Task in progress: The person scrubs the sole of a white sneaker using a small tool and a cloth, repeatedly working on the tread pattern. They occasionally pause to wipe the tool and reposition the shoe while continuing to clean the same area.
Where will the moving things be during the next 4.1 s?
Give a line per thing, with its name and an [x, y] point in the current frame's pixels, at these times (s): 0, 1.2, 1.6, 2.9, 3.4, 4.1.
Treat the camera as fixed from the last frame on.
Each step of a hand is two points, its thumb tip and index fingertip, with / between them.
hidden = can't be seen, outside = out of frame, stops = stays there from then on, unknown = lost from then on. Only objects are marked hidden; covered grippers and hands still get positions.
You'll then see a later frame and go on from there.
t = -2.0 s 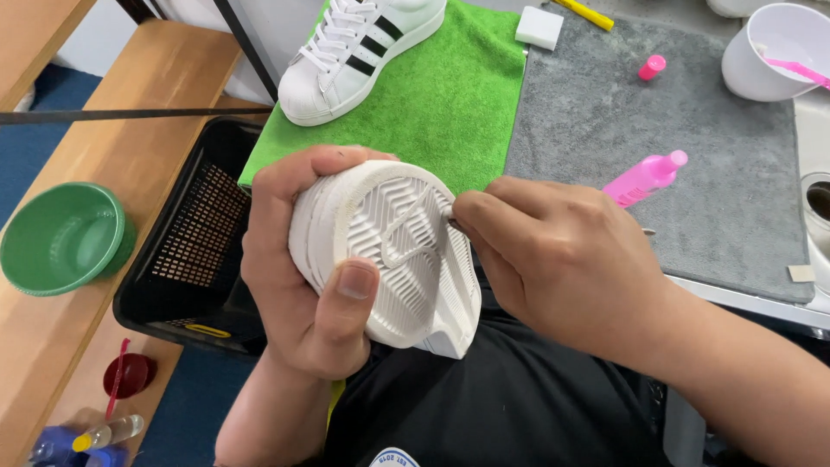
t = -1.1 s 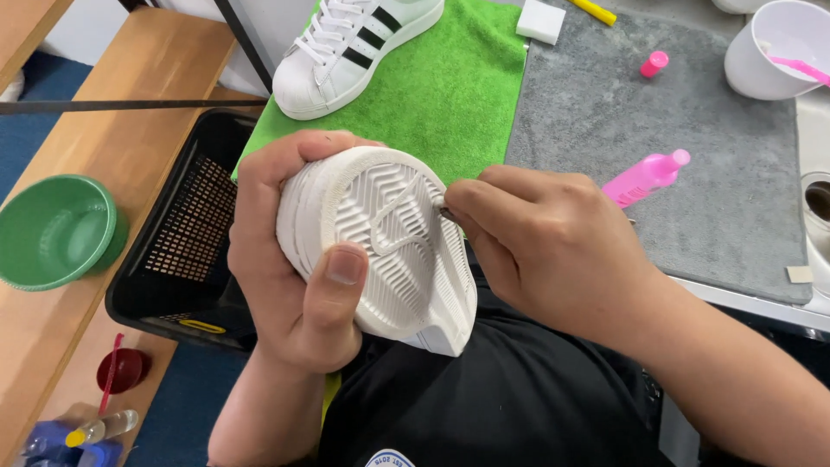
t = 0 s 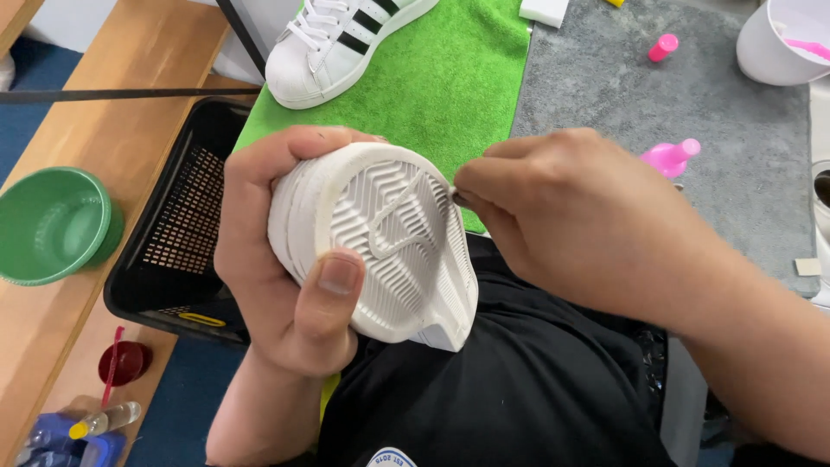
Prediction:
white sneaker with black stripes: [381, 243] [370, 246] [372, 248] [408, 113] [432, 109] [437, 188]
thin metal pick tool: [462, 196] [443, 235] [446, 238] hidden hidden [592, 256]
small white cloth scrap: [453, 192] [433, 230] [435, 235] hidden hidden [575, 247]
left hand: [347, 253]/[332, 149] [345, 258]/[330, 145] [349, 258]/[335, 144] outside outside/[464, 28] [396, 24]/[434, 30]
right hand: [484, 190]/[521, 222] [454, 237]/[445, 236] [446, 235]/[443, 240] [689, 373]/[688, 370] [672, 403]/[675, 397] [585, 259]/[590, 238]

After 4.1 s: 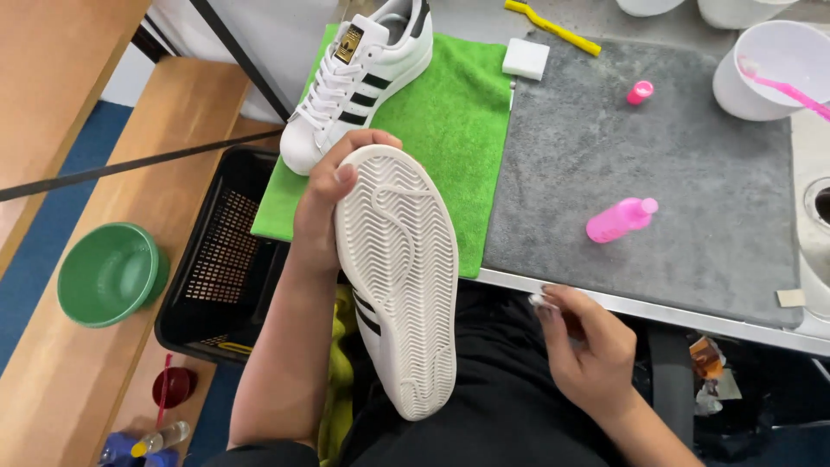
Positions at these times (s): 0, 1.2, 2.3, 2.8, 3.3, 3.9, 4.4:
white sneaker with black stripes: [399, 279] [413, 269] [413, 269] [409, 270] [338, 218] [383, 203] [406, 194]
thin metal pick tool: [552, 309] [460, 229] [449, 232] [487, 255] [543, 315] [538, 321] [549, 323]
small white cloth scrap: [538, 301] [454, 225] [442, 231] [447, 240] [529, 310] [525, 306] [543, 316]
left hand: [353, 171]/[393, 148] [399, 164]/[420, 152] [403, 164]/[422, 150] [392, 163]/[418, 151] [295, 92]/[348, 81] [469, 91]/[463, 99] [548, 326]/[546, 295]
right hand: [546, 312]/[550, 293] [471, 228]/[463, 234] [464, 230]/[451, 231] [458, 234]/[441, 241] [528, 320]/[526, 311] [535, 318]/[522, 299] [550, 329]/[540, 313]

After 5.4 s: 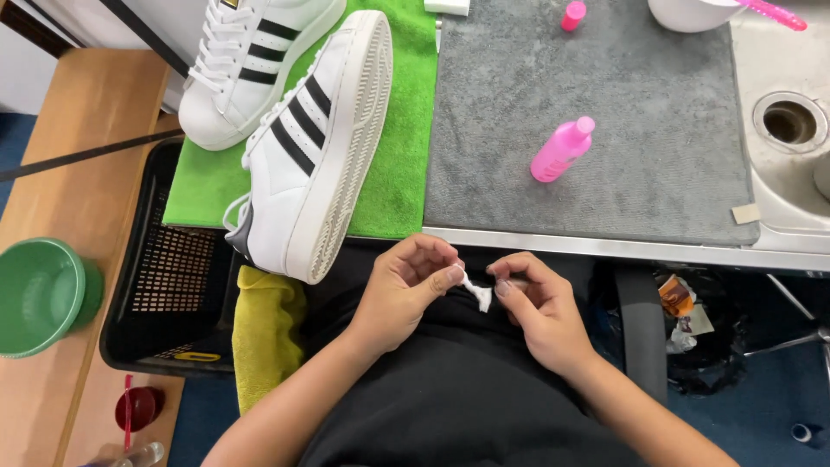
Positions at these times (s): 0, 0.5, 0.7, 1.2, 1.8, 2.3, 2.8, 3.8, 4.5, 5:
thin metal pick tool: [514, 283] hidden hidden hidden hidden hidden [489, 278] [506, 284] [515, 293] [590, 254]
small white cloth scrap: [476, 289] [491, 311] [483, 293] [484, 293] [480, 284] [483, 284] [473, 276] [493, 287] [506, 290] [586, 248]
left hand: [463, 272]/[457, 256] [483, 282]/[474, 257] [487, 279]/[479, 255] [487, 285]/[485, 278] [489, 290]/[485, 261] [480, 281]/[481, 254] [471, 272]/[475, 263] [482, 283]/[493, 281] [499, 299]/[508, 281] [578, 181]/[539, 102]
right hand: [501, 285]/[490, 281] [484, 299]/[478, 311] [481, 300]/[484, 298] [484, 287]/[474, 289] [491, 278]/[485, 289] [488, 278]/[481, 287] [501, 283]/[488, 258] [510, 284]/[498, 279] [512, 289]/[514, 256] [579, 242]/[565, 245]

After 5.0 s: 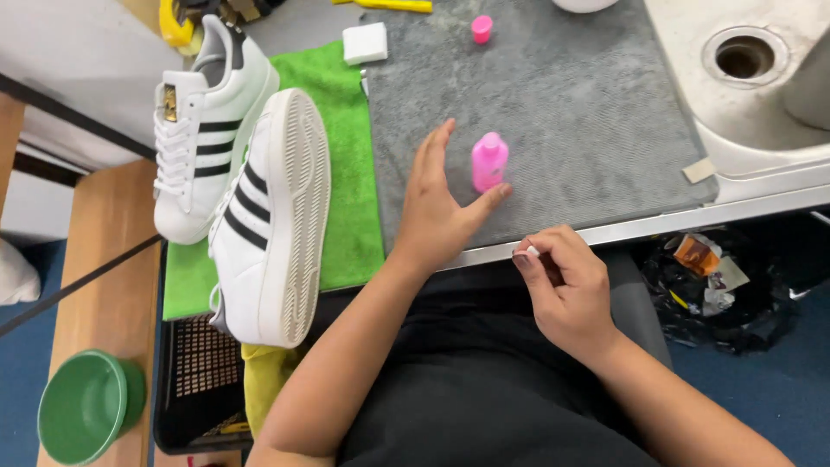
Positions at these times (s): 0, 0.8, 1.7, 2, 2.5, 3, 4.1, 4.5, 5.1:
white sneaker with black stripes: [270, 221] [270, 221] [270, 221] [280, 229] [158, 343] [107, 445] [124, 423] [136, 414] [153, 408]
thin metal pick tool: [537, 256] [566, 222] [503, 316] [496, 320] [462, 296] [294, 347] [247, 278] [156, 317] [262, 282]
small white cloth scrap: [532, 250] [562, 218] [502, 297] [491, 300] [454, 293] [284, 345] [190, 326] [146, 318] [157, 303]
pink plastic bottle: [489, 162] [513, 208] [475, 167] stops
left hand: [506, 189]/[452, 127] [509, 214]/[508, 187] [430, 133]/[392, 63] [313, 115]/[313, 106] outside outside [56, 412]/[37, 320] [5, 439]/[14, 324] [43, 412]/[40, 307]
right hand: [522, 247]/[513, 252] [558, 217]/[551, 226] [503, 294]/[481, 303] [487, 296]/[475, 307] [456, 299]/[442, 293] [294, 349]/[286, 339] [165, 323]/[212, 312] [142, 310]/[162, 309] [162, 347]/[211, 336]

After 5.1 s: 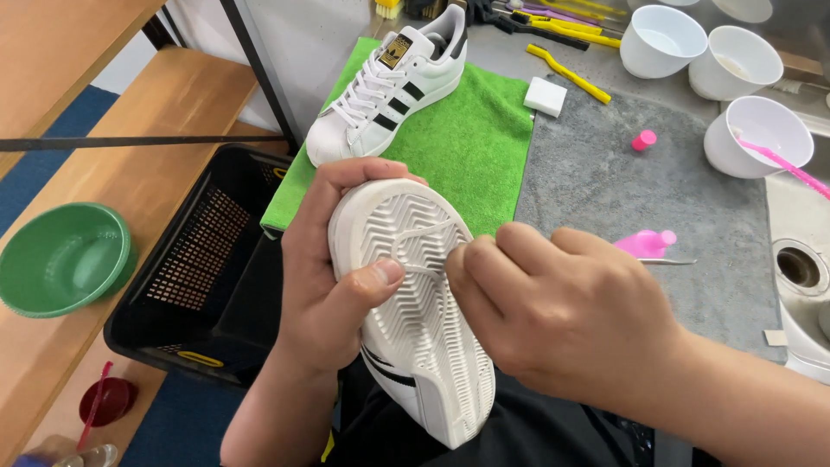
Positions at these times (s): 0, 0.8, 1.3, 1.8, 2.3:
white sneaker with black stripes: [418, 311] [404, 300] [410, 298] [399, 300] [407, 299]
thin metal pick tool: [648, 261] [513, 220] [652, 225] [632, 214] [643, 200]
left hand: [394, 269]/[396, 175] [373, 256]/[377, 167] [379, 257]/[382, 167] [393, 247]/[388, 166] [396, 255]/[391, 173]
right hand: [465, 264]/[486, 275] [526, 204]/[524, 223] [491, 229]/[495, 249] [483, 221]/[494, 249] [488, 230]/[500, 249]

